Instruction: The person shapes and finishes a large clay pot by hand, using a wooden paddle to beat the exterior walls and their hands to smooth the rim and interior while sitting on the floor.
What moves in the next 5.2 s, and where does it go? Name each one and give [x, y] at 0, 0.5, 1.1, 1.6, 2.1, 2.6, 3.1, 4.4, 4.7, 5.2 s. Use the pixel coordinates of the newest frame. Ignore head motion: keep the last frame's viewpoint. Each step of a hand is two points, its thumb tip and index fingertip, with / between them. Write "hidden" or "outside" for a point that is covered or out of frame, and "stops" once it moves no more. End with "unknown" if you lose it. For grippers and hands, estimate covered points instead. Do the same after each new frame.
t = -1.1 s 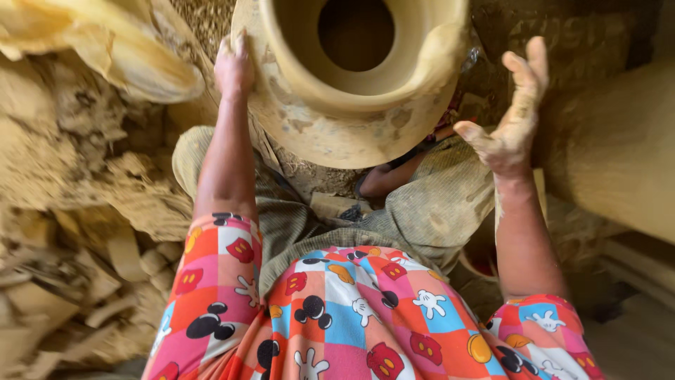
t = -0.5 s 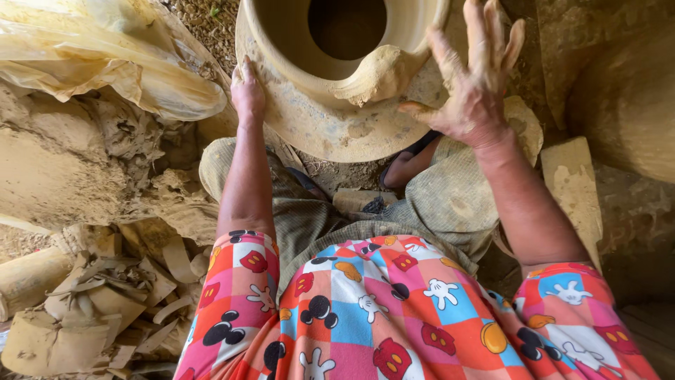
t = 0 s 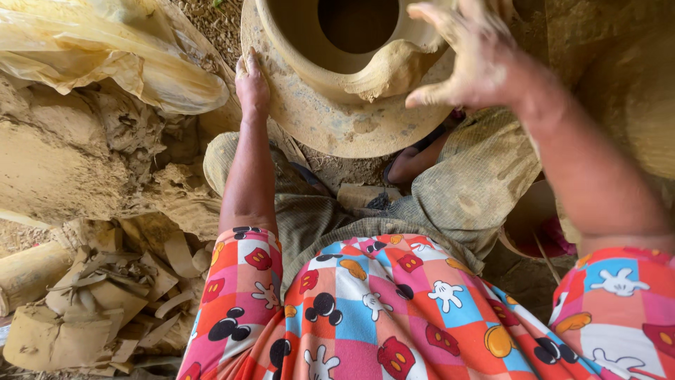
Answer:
large clay pot: [356, 34] [356, 34] [356, 34] [350, 21] [357, 15] [360, 2] [358, 9] outside stops
left hand: [250, 52]/[247, 53] [252, 57]/[247, 59] [254, 62]/[253, 62] [248, 82]/[232, 83] [357, 110]/[352, 5] [366, 102]/[350, 2] [371, 100]/[351, 3] [370, 112]/[351, 13] [369, 110]/[356, 20] [376, 104]/[356, 14]
right hand: [414, 107]/[417, 30] [456, 97]/[431, 39] [444, 73]/[454, 19] [519, 38]/outside unknown

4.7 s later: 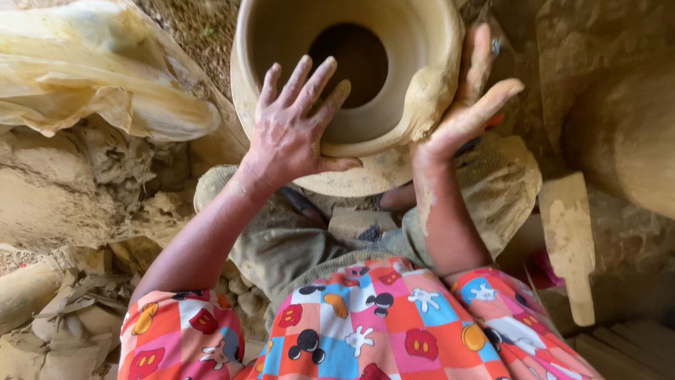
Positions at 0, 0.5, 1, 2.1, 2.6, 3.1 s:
large clay pot: [348, 65] [347, 66] [352, 74] [353, 85] [356, 84] [348, 82]
left hand: [356, 169]/[344, 89] [363, 164]/[344, 83] [364, 162]/[344, 79] [361, 167]/[340, 90] [360, 168]/[340, 94] [353, 186]/[338, 101]
right hand: [526, 96]/[485, 32] [532, 85]/[481, 29] [510, 101]/[498, 38] [376, 139]/[469, 57] [390, 117]/[411, 54] [385, 117]/[403, 83]

